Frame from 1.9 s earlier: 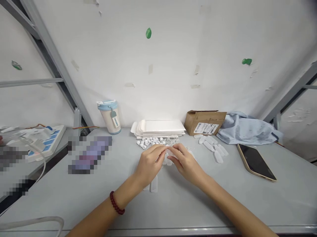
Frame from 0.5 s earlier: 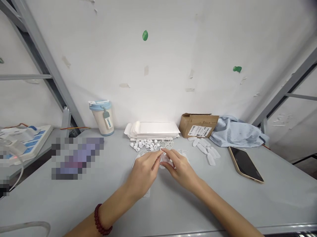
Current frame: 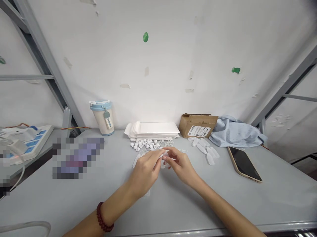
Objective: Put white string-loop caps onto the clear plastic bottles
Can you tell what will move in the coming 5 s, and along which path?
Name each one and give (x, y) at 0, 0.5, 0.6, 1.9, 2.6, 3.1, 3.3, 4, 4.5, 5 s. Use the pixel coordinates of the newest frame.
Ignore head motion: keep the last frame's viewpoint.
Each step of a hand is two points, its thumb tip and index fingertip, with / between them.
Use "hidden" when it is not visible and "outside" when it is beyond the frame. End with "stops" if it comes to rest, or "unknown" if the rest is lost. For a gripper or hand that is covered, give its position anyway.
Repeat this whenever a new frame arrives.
clear plastic bottle: (165, 158) (167, 159) (167, 156) (155, 186) (154, 182) (153, 183) (155, 183) stops
white string-loop cap: (164, 152) (165, 152) (166, 150) (157, 177) (154, 174) stops
left hand: (159, 158)/(167, 152) (161, 160)/(169, 159) (163, 161)/(167, 155) (151, 193)/(155, 188) (151, 191)/(148, 186) (151, 190)/(147, 185) (151, 191)/(147, 183) (151, 191)/(151, 180) (148, 197)/(146, 180) (146, 194)/(144, 180)
right hand: (164, 156)/(161, 151) (167, 151)/(165, 152) (168, 151)/(166, 151) (163, 184)/(162, 187) (160, 185)/(156, 180) (158, 190)/(155, 180) (157, 191)/(155, 179) (157, 192)/(155, 180) (156, 194)/(155, 180) (155, 196)/(154, 178)

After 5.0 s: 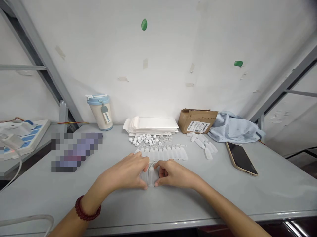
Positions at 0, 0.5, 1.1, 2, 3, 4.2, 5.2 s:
left hand: (145, 187)/(143, 173) (139, 189)/(136, 173) (129, 192)/(125, 174) (134, 189)/(122, 184) (143, 187)/(136, 179) (158, 137)/(160, 140) (141, 136)/(146, 130)
right hand: (154, 188)/(153, 172) (152, 195)/(152, 171) (151, 194)/(152, 172) (149, 191)/(154, 172) (145, 191)/(155, 173) (193, 138)/(193, 141) (205, 149)/(210, 150)

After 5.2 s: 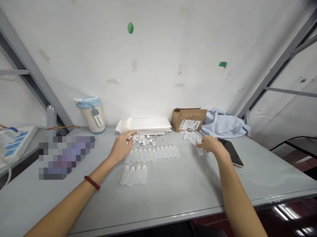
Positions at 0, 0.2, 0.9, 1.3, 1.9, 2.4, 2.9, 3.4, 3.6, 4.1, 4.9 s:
clear plastic bottle: (200, 150) (201, 150) (164, 150) (157, 156) (157, 156) (156, 155) (156, 159) (154, 155) (156, 154) (156, 153) (158, 150)
white string-loop cap: (135, 132) (136, 134) (152, 144) (156, 152) (157, 150) (156, 150) (157, 152) (157, 150) (156, 148) (156, 149) (159, 145)
left hand: (133, 137)/(138, 131) (136, 137)/(138, 134) (151, 145)/(153, 148) (154, 152)/(154, 153) (155, 151)/(159, 155) (155, 149)/(157, 158) (157, 155)/(159, 157) (155, 150)/(154, 151) (155, 148)/(155, 151) (157, 150)/(158, 150) (151, 154)/(159, 145)
right hand: (197, 145)/(201, 146) (196, 146)/(199, 147) (162, 147)/(163, 145) (153, 161)/(153, 153) (155, 157)/(155, 149) (154, 158)/(154, 149) (154, 158)/(153, 151) (153, 161)/(156, 148) (154, 159)/(155, 148) (154, 159)/(157, 147) (155, 154)/(161, 148)

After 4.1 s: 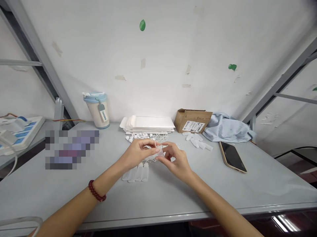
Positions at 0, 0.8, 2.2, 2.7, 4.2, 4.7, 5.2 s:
clear plastic bottle: (159, 152) (161, 149) (152, 172) (152, 173) (151, 175) stops
white string-loop cap: (159, 147) (162, 144) (153, 164) stops
clear plastic bottle: hidden hidden hidden hidden (194, 140) (190, 139) (186, 137)
white string-loop cap: hidden hidden hidden hidden hidden (159, 132) (155, 126)
left hand: (161, 149)/(162, 149) (155, 152)/(163, 144) (152, 179)/(153, 171) (150, 179)/(153, 171) (158, 136)/(161, 136) (156, 134)/(160, 136) (155, 128)/(159, 126)
right hand: (157, 158)/(161, 145) (159, 153)/(164, 147) (165, 169)/(158, 174) (163, 171)/(154, 173) (201, 142)/(195, 137) (193, 143)/(191, 139) (183, 137)/(183, 132)

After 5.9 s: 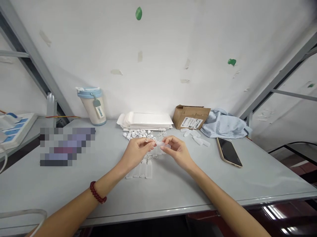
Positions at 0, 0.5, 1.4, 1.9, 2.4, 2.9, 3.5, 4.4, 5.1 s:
clear plastic bottle: (160, 144) (160, 144) (159, 146) (158, 149) (162, 148) (161, 149) (162, 151) (158, 171) (155, 169)
white string-loop cap: (155, 142) (154, 141) (156, 144) (156, 146) (161, 142) (161, 142) (162, 143) (159, 163) (156, 161)
left hand: (156, 142)/(156, 145) (157, 142)/(157, 145) (158, 146)/(157, 145) (161, 149)/(158, 148) (160, 153)/(164, 144) (161, 155)/(165, 145) (159, 154)/(165, 144) (158, 176)/(162, 171) (155, 173)/(157, 166)
right hand: (162, 147)/(166, 147) (162, 148)/(167, 147) (161, 151)/(163, 147) (158, 154)/(157, 148) (164, 144)/(158, 143) (163, 144)/(159, 143) (163, 145)/(159, 143) (161, 167)/(162, 171) (159, 169)/(155, 168)

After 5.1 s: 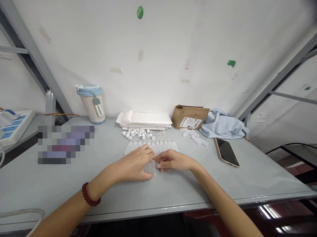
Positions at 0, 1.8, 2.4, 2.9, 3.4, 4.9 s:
clear plastic bottle: hidden (185, 133) (182, 134) (172, 135) (162, 147) (163, 148)
white string-loop cap: hidden hidden (152, 129) (150, 135) (155, 141) (161, 140)
right hand: (157, 167)/(154, 167) (189, 138)/(183, 131) (187, 138)/(181, 133) (174, 138)/(171, 133) (165, 151)/(160, 143) (164, 148)/(161, 141)

